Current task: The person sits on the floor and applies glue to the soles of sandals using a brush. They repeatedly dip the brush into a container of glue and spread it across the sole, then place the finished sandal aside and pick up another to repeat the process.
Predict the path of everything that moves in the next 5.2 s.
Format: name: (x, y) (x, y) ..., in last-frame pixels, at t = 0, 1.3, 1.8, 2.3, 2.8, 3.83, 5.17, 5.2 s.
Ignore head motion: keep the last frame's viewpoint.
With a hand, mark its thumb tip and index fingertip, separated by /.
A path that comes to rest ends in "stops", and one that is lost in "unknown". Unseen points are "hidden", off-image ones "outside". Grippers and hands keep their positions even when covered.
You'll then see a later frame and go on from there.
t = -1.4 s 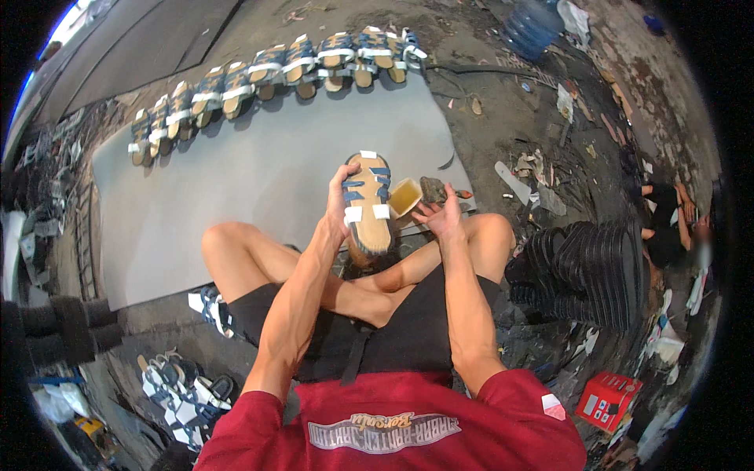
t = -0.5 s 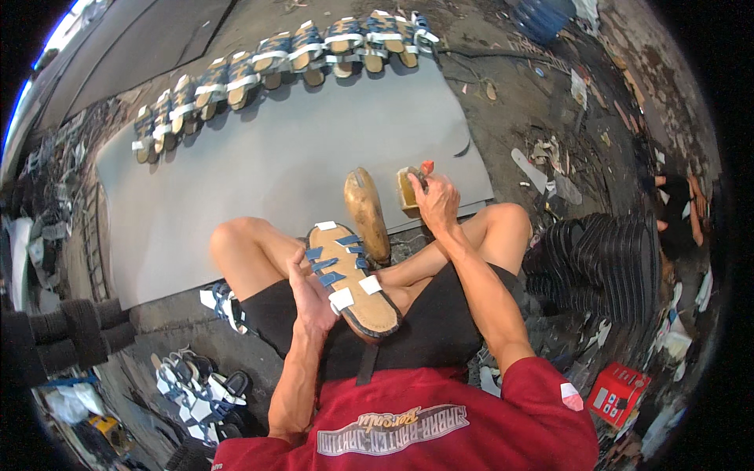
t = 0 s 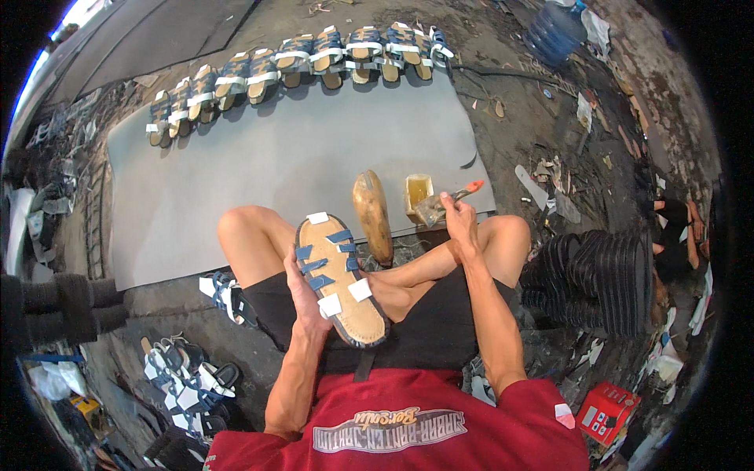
blue and white strapped sandal: (341, 280) (365, 288) (347, 296) (339, 300) (352, 322) (336, 313) (316, 300) (323, 299)
glue brush with orange handle: (448, 200) (448, 223) (471, 197) (426, 225) (407, 239) (416, 178) (392, 251) (370, 265)
left hand: (291, 247)/(334, 239) (307, 264)/(344, 236) (287, 267)/(336, 246) (276, 260)/(325, 242) (321, 252)/(362, 256) (304, 253)/(337, 252) (264, 253)/(297, 231) (262, 250)/(298, 230)
right hand: (445, 192)/(450, 212) (400, 227)/(413, 213) (428, 203)/(431, 195) (399, 242)/(403, 230) (362, 279)/(357, 260) (390, 224)/(379, 211) (347, 287)/(346, 262) (344, 293)/(343, 270)

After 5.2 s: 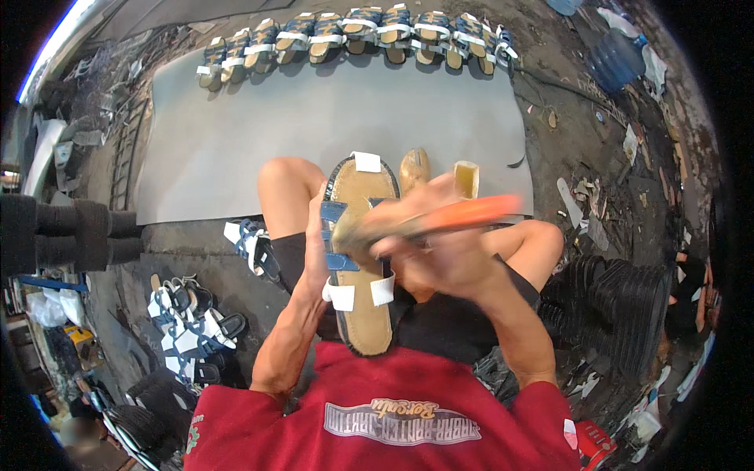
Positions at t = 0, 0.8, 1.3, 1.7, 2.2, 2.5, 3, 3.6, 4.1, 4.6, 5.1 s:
blue and white strapped sandal: (360, 254) (330, 241) (333, 232) (323, 225) (354, 228) (374, 233) (371, 235) (351, 235) (348, 228) (342, 216) (400, 227)
glue brush with orange handle: (424, 224) (455, 206) (426, 241) (444, 250) (460, 212) (421, 235) (403, 211) (457, 188) (499, 158) (507, 168) (511, 170)
left hand: (308, 192)/(349, 179) (286, 186)/(331, 176) (282, 174)/(321, 159) (273, 177)/(312, 164) (299, 162)/(347, 157) (338, 164)/(379, 163) (335, 169)/(375, 179) (309, 170)/(359, 179) (297, 182)/(344, 182) (301, 191)/(340, 186) (358, 179)/(406, 186)
right hand: (391, 247)/(396, 223) (403, 246)/(401, 219) (397, 264)/(385, 250) (406, 267)/(398, 248) (418, 231)/(415, 204) (363, 262)/(354, 233) (370, 227)/(370, 198) (414, 213)/(408, 194) (488, 155)/(494, 172) (494, 168)/(497, 182) (508, 170)/(490, 159)

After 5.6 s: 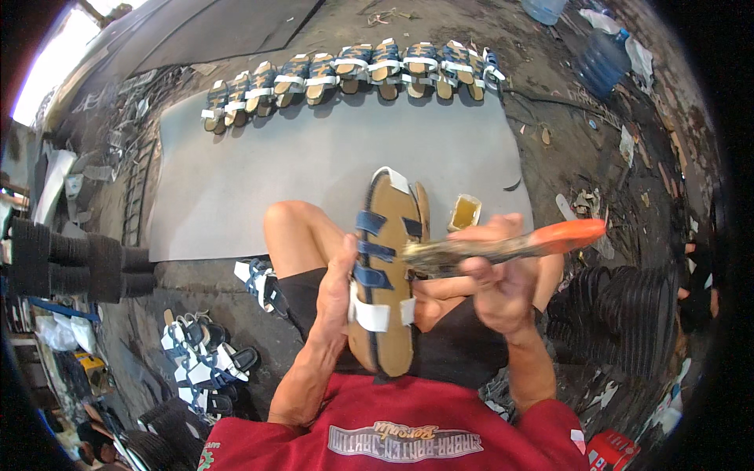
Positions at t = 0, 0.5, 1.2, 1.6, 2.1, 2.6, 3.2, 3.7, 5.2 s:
blue and white strapped sandal: (388, 272) (392, 280) (363, 280) (365, 264) (349, 264) (348, 259) (345, 255) stops
glue brush with orange handle: (501, 247) (451, 238) (453, 222) (451, 244) (434, 259) (437, 249) (449, 245) (400, 266) (458, 221)
wooden shoe last: (362, 341) (366, 344) (341, 350) (349, 330) (336, 326) (338, 319) (341, 314) (342, 311) hidden
left hand: (349, 238)/(385, 237) (361, 250)/(388, 242) (326, 254)/(359, 250) (331, 232)/(362, 232) (313, 232)/(350, 225) (306, 228)/(341, 220) (302, 226)/(333, 217) (306, 227)/(334, 216) (291, 229)/(328, 212)
right hand: (443, 269)/(447, 246) (408, 254)/(413, 224) (431, 234)/(426, 218) (409, 272)/(403, 251) (406, 276)/(405, 261) (412, 267)/(407, 251) (406, 276)/(403, 259) (376, 288)/(376, 269) (413, 249)/(408, 230)

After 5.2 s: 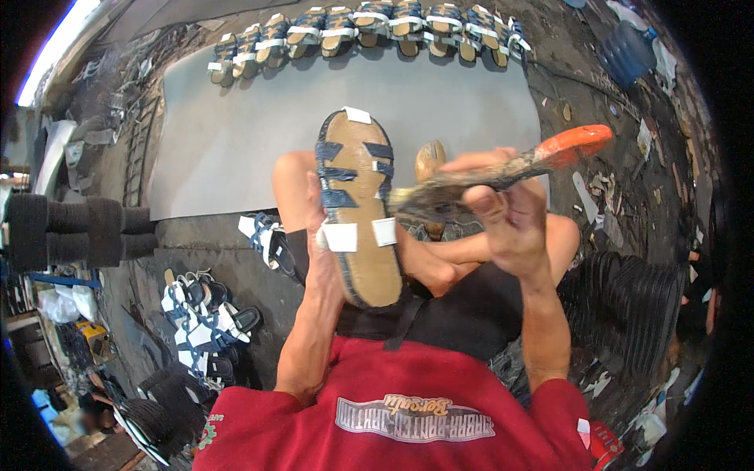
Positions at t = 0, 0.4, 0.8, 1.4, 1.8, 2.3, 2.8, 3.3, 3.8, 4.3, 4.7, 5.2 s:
blue and white strapped sandal: (359, 208) (323, 183) (308, 177) (376, 153) (451, 148) (532, 166) (527, 99) (528, 103) (520, 101) (526, 107) (521, 108) (516, 99)
glue brush with orange handle: (498, 175) (510, 222) (552, 163) (497, 190) (506, 188) stops
wooden shoe last: hidden (335, 242) (317, 233) (359, 200) (434, 201) (497, 192) (513, 227) (517, 222) (519, 220) (521, 218) (523, 215) (532, 198)
left hand: (306, 177)/(346, 161) (268, 167)/(299, 148) (252, 175)/(285, 154) (304, 157)/(325, 139) (382, 147)/(402, 144) (485, 162)/(482, 157) (506, 83)/(507, 87) (515, 87)/(506, 90) (493, 82)/(503, 95) (509, 96)/(516, 104) (503, 93)/(506, 103) (488, 91)/(491, 103)
right hand: (448, 202)/(440, 182) (430, 265)/(428, 239) (557, 166)/(539, 167) (504, 184)/(495, 197) (465, 233)/(464, 201) (532, 217)/(523, 206) (553, 249)/(537, 234) (556, 245)/(538, 229) (560, 239)/(540, 227) (561, 239)/(541, 226) (563, 234)/(541, 222) (564, 228)/(544, 214)

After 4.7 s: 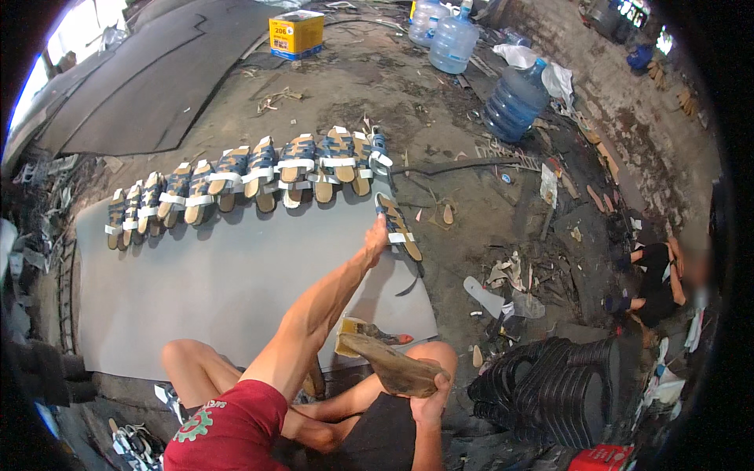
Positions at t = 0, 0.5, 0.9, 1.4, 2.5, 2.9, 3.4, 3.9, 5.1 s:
blue and white strapped sandal: (168, 399) (168, 399) (168, 399) (197, 399) (221, 372) (225, 393) (235, 386) (246, 407) (242, 385)
glue brush with orange handle: (382, 337) (382, 337) (382, 337) (382, 337) (382, 337) (382, 337) (382, 337) (382, 337) (379, 302)
wooden shoe last: (395, 366) (402, 348) (435, 379) (277, 431) (230, 419) (236, 424) (246, 419) hidden (262, 428)
left hand: (377, 215)/(385, 221) (353, 227)/(363, 233) (205, 356)/(207, 349) (211, 427)/(215, 429) (235, 431)/(227, 407) (209, 402)/(232, 381) (197, 401)/(214, 373) (201, 393)/(241, 375) (210, 365)/(255, 355)
right hand: (442, 375)/(421, 363) (441, 370)/(422, 355) (460, 404)/(405, 393) (306, 462)/(281, 435) (236, 431)/(242, 405) (232, 424)/(230, 396) (247, 403)/(246, 380) (367, 354)/(361, 351) (369, 300)/(366, 304)

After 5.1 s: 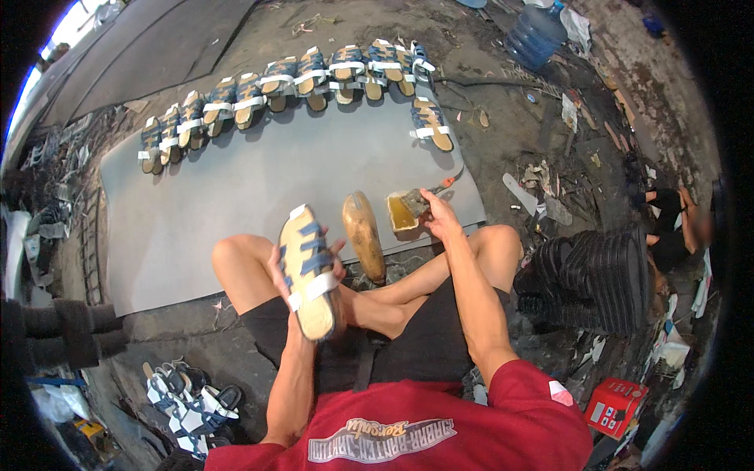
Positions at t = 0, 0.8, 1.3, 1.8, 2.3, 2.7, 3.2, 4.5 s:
blue and white strapped sandal: (306, 272) (353, 224) (322, 263) (329, 263) (331, 265) (337, 271) (361, 292) (335, 298)
glue brush with orange handle: (431, 192) (453, 184) (417, 201) (419, 200) (441, 206) (443, 202) (451, 249) (454, 225)
left hand: (278, 244)/(327, 227) (329, 199)/(362, 191) (290, 244)/(331, 233) (282, 244)/(316, 228) (288, 242)/(326, 228) (281, 244)/(324, 227) (317, 293)/(347, 245) (263, 316)/(316, 268)
right hand: (423, 188)/(419, 193) (442, 183)/(439, 195) (407, 204)/(418, 204) (408, 200)/(422, 206) (433, 202)/(437, 220) (456, 183)/(439, 189) (396, 244)/(406, 229) (417, 222)/(424, 223)

